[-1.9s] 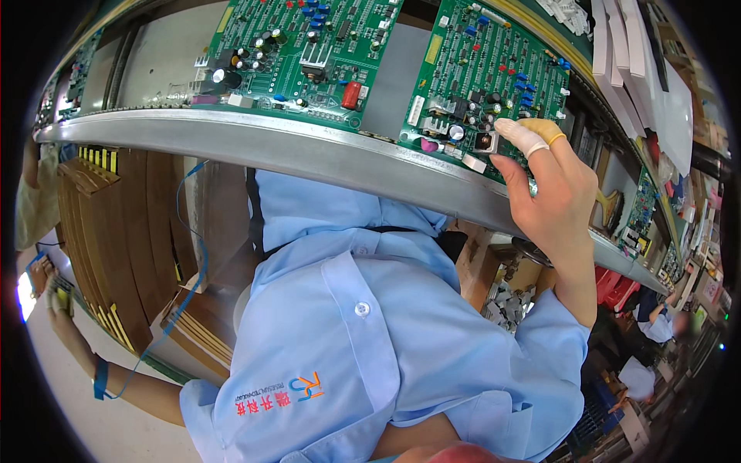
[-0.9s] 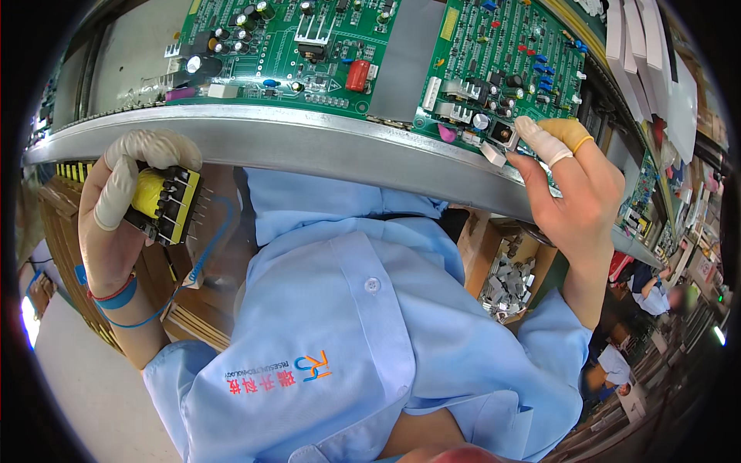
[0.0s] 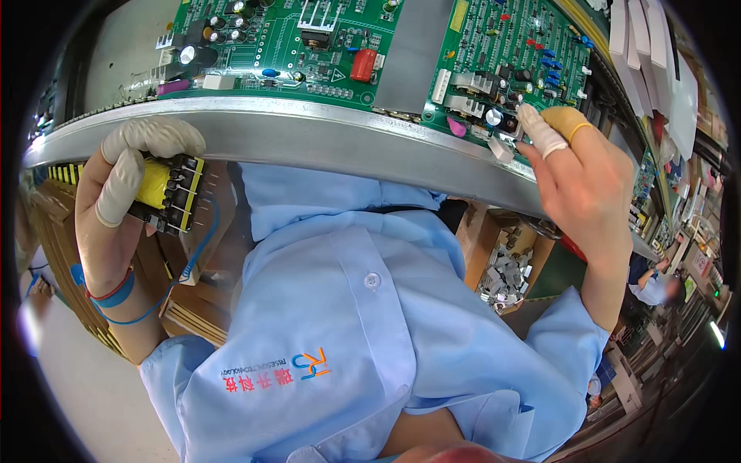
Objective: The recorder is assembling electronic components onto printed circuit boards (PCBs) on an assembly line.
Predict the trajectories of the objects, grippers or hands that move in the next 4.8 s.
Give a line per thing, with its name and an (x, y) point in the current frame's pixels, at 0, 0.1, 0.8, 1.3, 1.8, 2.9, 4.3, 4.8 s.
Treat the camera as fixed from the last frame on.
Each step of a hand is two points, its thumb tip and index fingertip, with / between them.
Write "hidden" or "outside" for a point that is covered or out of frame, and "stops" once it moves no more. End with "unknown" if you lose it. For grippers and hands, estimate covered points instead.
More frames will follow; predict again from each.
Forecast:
yellow and black transformer: (168, 191) (156, 211) (571, 121) (566, 130) (549, 117) (551, 138) hidden hidden
left hand: (124, 166)/(165, 152) (104, 193)/(162, 146) (543, 143)/(626, 76) (550, 138)/(625, 90) (551, 130)/(583, 75) (538, 106)/(531, 91) (506, 82)/(502, 63) (544, 115)/(547, 87)
right hand: (532, 145)/(530, 114) (532, 145)/(533, 112) (544, 272)/(554, 275) (517, 256)/(525, 259) (520, 259)/(526, 263) stops

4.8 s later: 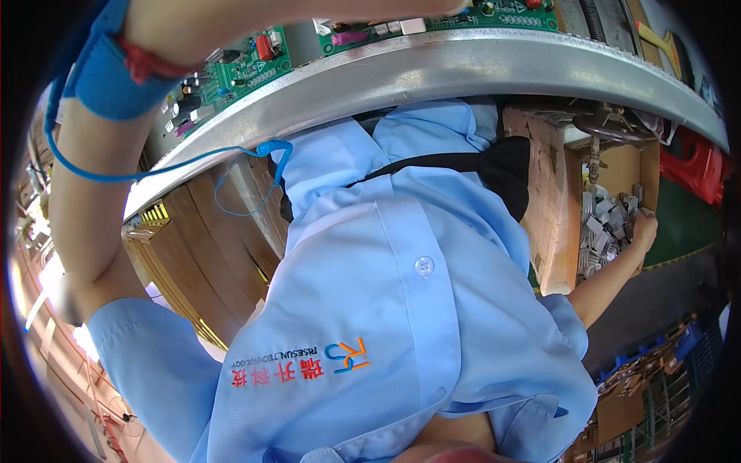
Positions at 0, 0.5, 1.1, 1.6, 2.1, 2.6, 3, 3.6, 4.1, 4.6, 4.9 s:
left hand: outside outside outside (394, 116)/(410, 60) (407, 103)/(423, 41) (402, 103)/(421, 45) (405, 111)/(420, 49) (414, 125)/(427, 66) (385, 106)/(407, 63) (267, 146)/(261, 108) (173, 299)/(173, 299)
right hand: (638, 214)/(643, 210) (640, 207)/(644, 201) (688, 154)/(700, 142) (501, 7)/outside (516, 7)/outside (516, 12)/outside outside outside (684, 202)/(689, 199) (580, 52)/(587, 44) (650, 61)/(642, 42)

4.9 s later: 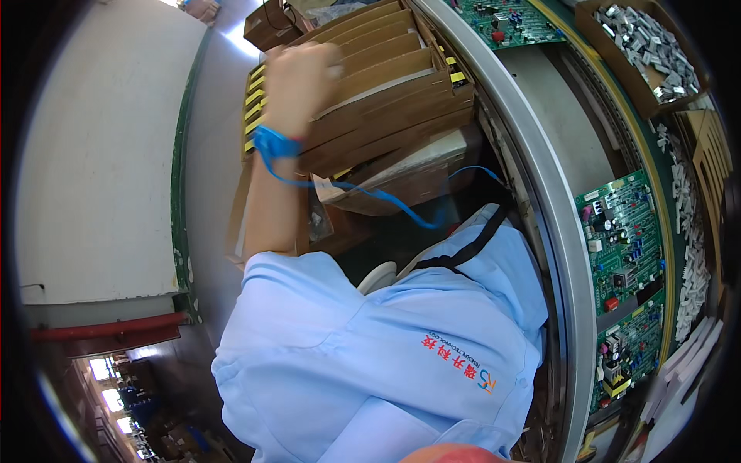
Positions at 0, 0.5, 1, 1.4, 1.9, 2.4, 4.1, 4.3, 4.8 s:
small finned aluminum heatsink: hidden outside (634, 275) (602, 243) (603, 243) (611, 255) stops
yellow and black transformer: hidden (253, 93) (245, 105) (238, 77) (400, 74) (584, 170) (613, 274) (635, 272) (635, 272)
green circuit board: hidden hidden hidden hidden hidden hidden (629, 101) (629, 101) outside
left hand: (335, 75)/(333, 73) (271, 88)/(253, 94) (257, 100)/(258, 93) (235, 80)/(243, 69) (408, 18)/(434, 42) (596, 194)/(593, 153) (604, 257)/(643, 253) (652, 235)/(684, 173) outside
right hand: (575, 438)/(584, 431) outside (629, 297)/(646, 273) (602, 266)/(613, 245) (601, 267)/(612, 246) (606, 286)/(627, 248) (672, 325)/(693, 314) (669, 330)/(688, 321) (602, 203)/(607, 182)

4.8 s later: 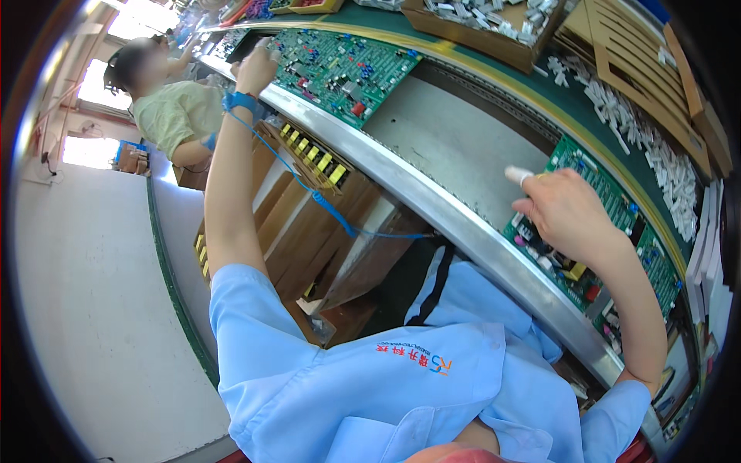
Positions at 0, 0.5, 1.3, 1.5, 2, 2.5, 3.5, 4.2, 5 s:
yellow and black transformer: (577, 270) (618, 307) (663, 359) (664, 370) (679, 387) (679, 387) (679, 387) hidden hidden
green circuit board: (652, 278) (669, 273) (691, 360) (689, 363) (703, 355) (703, 355) (703, 355) hidden hidden
green circuit board: (577, 220) (595, 223) (657, 315) (667, 329) (680, 350) (692, 339) stops
green circuit board: (362, 76) (353, 81) (412, 109) (465, 138) (578, 229) (593, 249) stops
green circuit board: (299, 63) (290, 60) (341, 73) (376, 90) (494, 156) (505, 167) (504, 176) stops
long white plastic connector: hidden hidden hidden hidden hidden hidden (664, 194) (614, 187) (607, 189)
short white plastic connector: hidden hidden hidden hidden hidden hidden (636, 132) (575, 169) (556, 223)
left hand: (273, 54)/(263, 40) (307, 64)/(314, 47) (352, 66)/(355, 51) (395, 85)/(399, 69) (513, 165)/(538, 137) (532, 179)/(561, 158) (611, 132)/(613, 129) (567, 172)/(561, 166) (546, 224)/(529, 220)
right hand: (521, 205)/(519, 176) (521, 212)/(521, 207) (618, 292)/(618, 286) (634, 308)/(637, 306) (665, 309)/(671, 307) (668, 211)/(676, 215) (670, 203)/(669, 185) (622, 186)/(625, 184) (627, 188)/(631, 183)

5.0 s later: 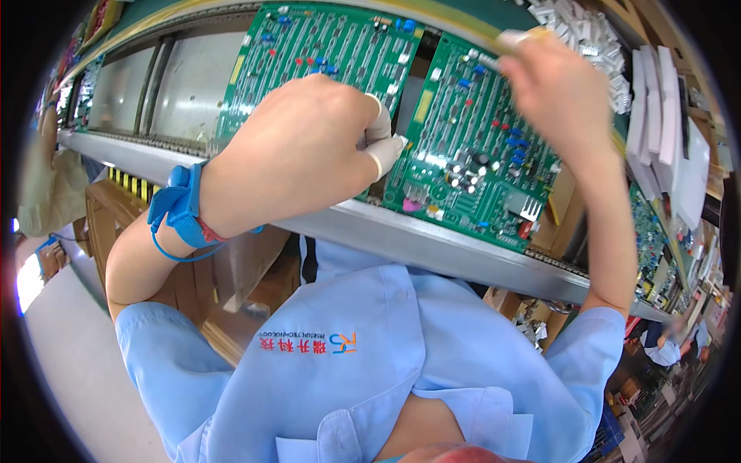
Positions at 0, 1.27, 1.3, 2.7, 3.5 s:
short white plastic connector: (402, 142) (410, 174) stops
long white plastic connector: hidden (591, 75) (591, 75) (308, 7) (314, 13)
short white plastic connector: hidden hidden hidden (210, 73) (234, 132)
left hand: (386, 149)/(361, 149) (383, 57)/(359, 56) (385, 13)/(361, 13) (208, 84)/(208, 83) (223, 118)/(213, 121)
right hand: (519, 58)/(524, 52) (588, 76)/(599, 75) (588, 77)/(600, 76) (321, 1)/outside (554, 86)/(551, 60)

